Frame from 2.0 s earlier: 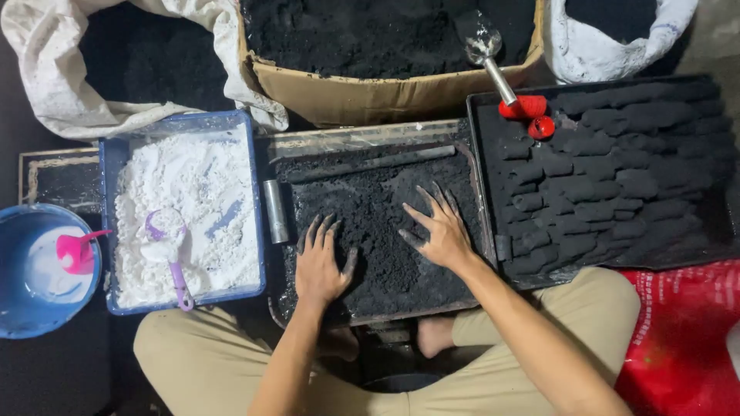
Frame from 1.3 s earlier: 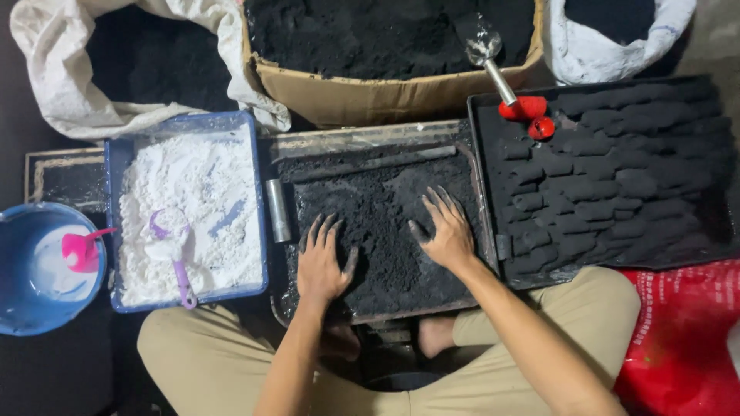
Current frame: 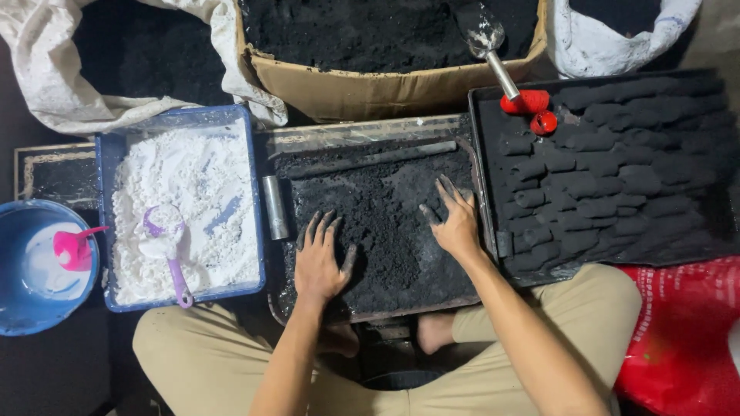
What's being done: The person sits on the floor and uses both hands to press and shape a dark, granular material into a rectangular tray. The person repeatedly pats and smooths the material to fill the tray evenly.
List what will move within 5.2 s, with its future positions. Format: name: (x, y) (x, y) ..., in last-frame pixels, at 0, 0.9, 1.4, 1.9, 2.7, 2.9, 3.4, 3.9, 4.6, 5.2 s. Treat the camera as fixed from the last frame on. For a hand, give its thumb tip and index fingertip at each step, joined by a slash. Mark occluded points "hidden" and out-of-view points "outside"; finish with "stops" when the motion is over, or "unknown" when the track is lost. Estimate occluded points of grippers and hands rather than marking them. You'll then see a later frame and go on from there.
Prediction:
right hand: (423, 209)/(437, 184) (425, 196)/(434, 182) (428, 195)/(436, 179) (433, 190)/(442, 181) (429, 196)/(434, 178) (425, 202)/(425, 183) (421, 206)/(417, 194) (403, 207)/(423, 174) (440, 256)/(449, 206) (443, 282)/(442, 224)

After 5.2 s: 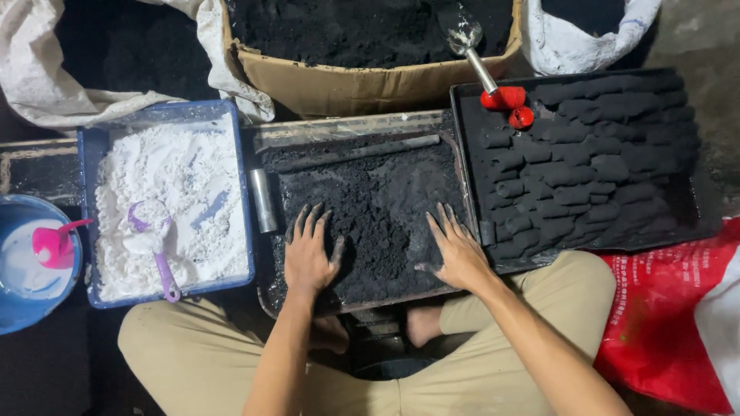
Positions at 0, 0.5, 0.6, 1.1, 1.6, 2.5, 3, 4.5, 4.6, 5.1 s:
right hand: (428, 271)/(426, 214) (433, 241)/(424, 213) (432, 227)/(432, 208) (364, 266)/(380, 206) (405, 230)/(432, 199) (423, 234)/(440, 199) (432, 232)/(440, 207) (450, 234)/(462, 205) (425, 241)/(456, 221) (423, 230)/(447, 206)

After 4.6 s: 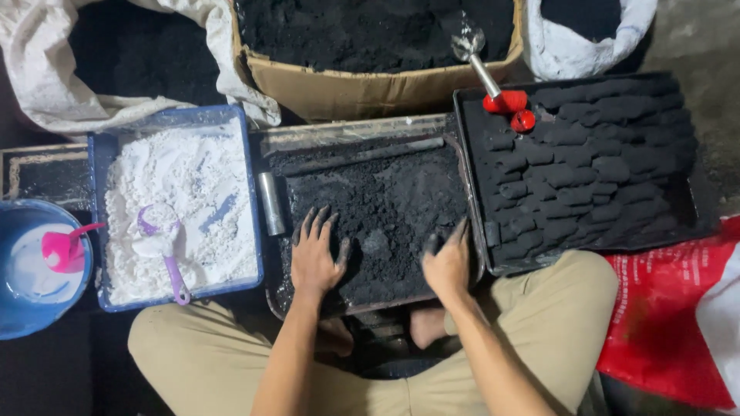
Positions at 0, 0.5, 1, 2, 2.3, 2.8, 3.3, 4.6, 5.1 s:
left hand: (349, 238)/(337, 215) (351, 236)/(336, 213) (349, 233)/(331, 209) (399, 291)/(409, 265) (399, 297)/(400, 290) (392, 319)/(387, 298) (398, 305)/(402, 299) (366, 156)/(351, 145) (367, 156)/(355, 145)
right hand: (432, 240)/(462, 220) (429, 228)/(453, 205) (432, 217)/(452, 189) (434, 247)/(439, 212) (431, 250)/(438, 218) (418, 243)/(430, 196) (419, 226)/(422, 196) (407, 215)/(420, 187) (404, 213)/(411, 182)

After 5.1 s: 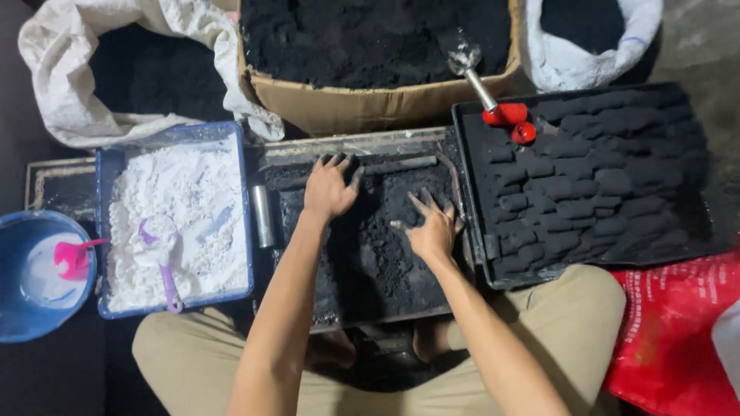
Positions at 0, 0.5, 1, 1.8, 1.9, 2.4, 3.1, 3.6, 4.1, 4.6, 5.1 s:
right hand: (401, 228)/(409, 197) (401, 210)/(414, 195) (395, 214)/(409, 193) (431, 261)/(434, 223) (430, 257)/(435, 221) (430, 237)/(433, 215) (413, 236)/(433, 210) (421, 218)/(431, 212) (385, 241)/(387, 220) (431, 247)/(434, 222) (440, 231)/(435, 216)

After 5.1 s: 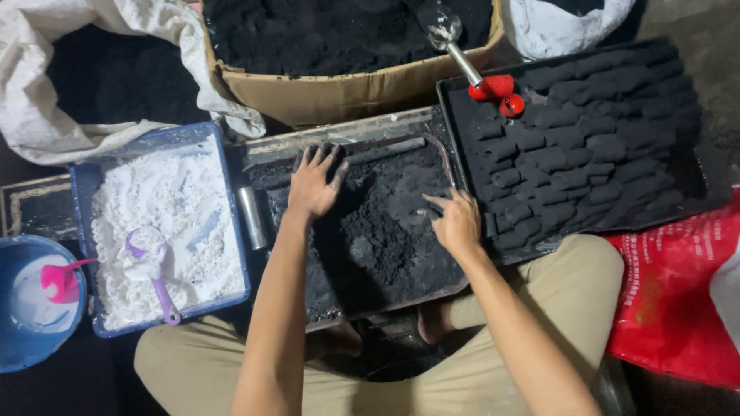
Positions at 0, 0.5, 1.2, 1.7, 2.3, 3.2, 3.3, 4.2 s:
left hand: (350, 164)/(337, 151) (350, 163)/(339, 148) (348, 164)/(338, 147) (349, 167)/(338, 150) (351, 194)/(344, 165) (377, 239)/(364, 234) (369, 238)/(362, 233) (326, 245)/(312, 227)
right hand: (432, 214)/(427, 199) (428, 214)/(428, 200) (434, 212)/(436, 205) (425, 207)/(429, 191) (377, 290)/(402, 213) (373, 287)/(385, 220) (374, 284)/(386, 220) (378, 281)/(388, 217)

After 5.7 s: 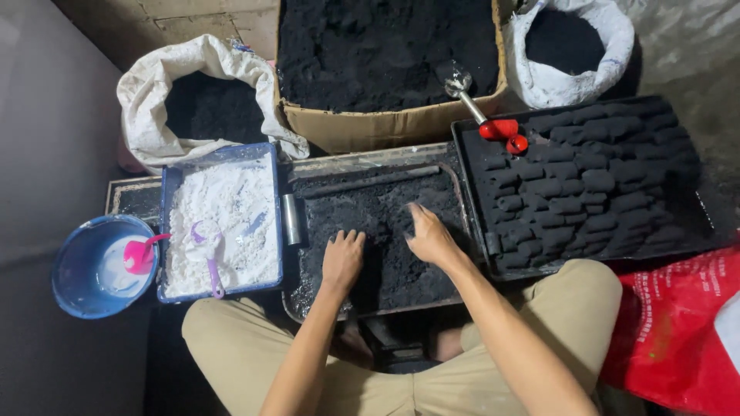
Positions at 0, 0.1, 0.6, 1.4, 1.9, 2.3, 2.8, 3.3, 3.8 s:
left hand: (360, 248)/(361, 237) (361, 248)/(357, 230) (371, 245)/(361, 217) (361, 234)/(366, 214) (363, 240)/(366, 210) (390, 244)/(377, 207) (396, 259)/(393, 236) (389, 298)/(396, 235) (366, 253)/(377, 232)
right hand: (408, 232)/(409, 208) (411, 227)/(414, 206) (411, 225)/(413, 207) (416, 237)/(412, 206) (407, 215)/(409, 203) (412, 214)/(418, 204) (411, 271)/(423, 234) (403, 293)/(421, 234) (410, 283)/(420, 232)

